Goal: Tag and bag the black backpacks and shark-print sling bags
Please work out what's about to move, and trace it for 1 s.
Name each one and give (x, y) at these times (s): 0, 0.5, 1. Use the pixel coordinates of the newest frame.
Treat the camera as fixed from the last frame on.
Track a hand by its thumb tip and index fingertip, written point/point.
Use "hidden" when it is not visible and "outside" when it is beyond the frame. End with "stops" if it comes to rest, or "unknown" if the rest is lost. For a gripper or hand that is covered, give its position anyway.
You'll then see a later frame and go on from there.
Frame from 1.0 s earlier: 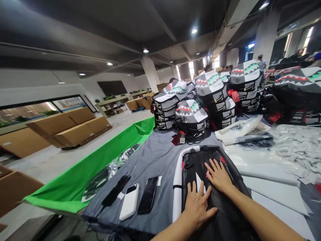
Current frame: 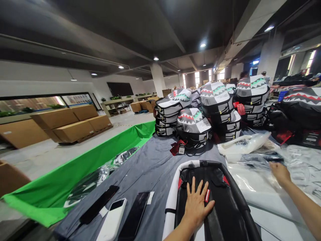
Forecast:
clear plastic bag: (268, 175) (242, 186) (234, 202)
left hand: (213, 201)/(208, 182) (207, 199)/(212, 192) (198, 212)/(194, 212)
right hand: (262, 157)/(267, 167) (207, 181)/(212, 186) (208, 187)/(213, 193)

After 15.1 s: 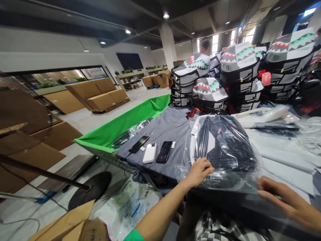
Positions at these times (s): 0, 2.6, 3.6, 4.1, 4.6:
black backpack with white trim: (222, 146) (222, 146) (222, 145) (214, 137) (159, 86)
clear plastic bag: (222, 153) (220, 151) (221, 150) (214, 139) (158, 91)
left hand: (213, 169)/(211, 174) (198, 168)/(197, 169) (192, 151)/(190, 152) (207, 159)/(201, 145) unknown
right hand: (248, 187)/(257, 194) (213, 175)/(220, 179) (212, 149)/(216, 155) unknown

